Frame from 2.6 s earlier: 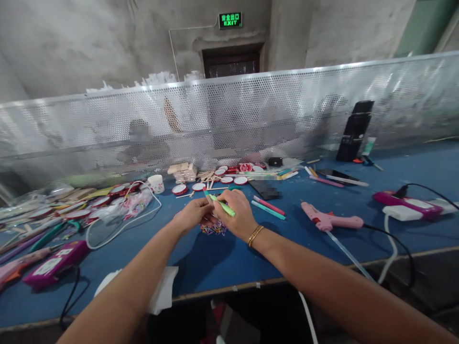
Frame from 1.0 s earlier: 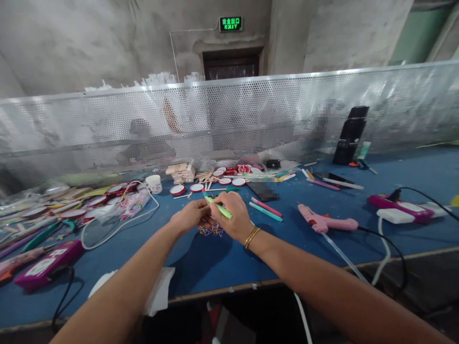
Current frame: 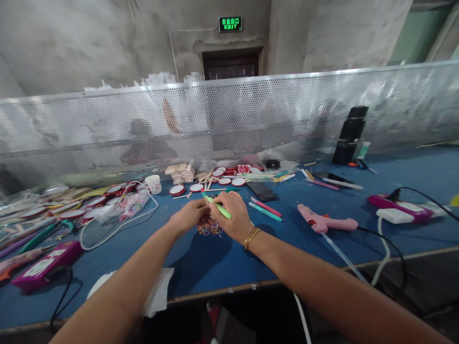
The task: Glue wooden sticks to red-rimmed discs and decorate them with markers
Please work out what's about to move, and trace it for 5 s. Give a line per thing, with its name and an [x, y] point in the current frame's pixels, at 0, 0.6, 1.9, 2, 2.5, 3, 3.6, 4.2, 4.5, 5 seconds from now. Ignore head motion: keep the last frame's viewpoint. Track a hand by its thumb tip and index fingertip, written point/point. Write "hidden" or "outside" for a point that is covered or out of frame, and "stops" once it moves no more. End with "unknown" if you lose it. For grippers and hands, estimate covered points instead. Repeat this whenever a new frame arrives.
light green marker: [219, 207] [219, 207] [219, 208] [219, 207] [219, 207] [222, 204] [220, 193] [215, 203] stops
right hand: [212, 204]/[215, 207] [212, 204]/[215, 208] [211, 205]/[214, 209] [212, 204]/[215, 208] [212, 204]/[215, 208] [215, 201]/[217, 204] [213, 187]/[215, 193] [208, 201]/[210, 205] [207, 201]/[209, 205] [210, 199]/[212, 203]

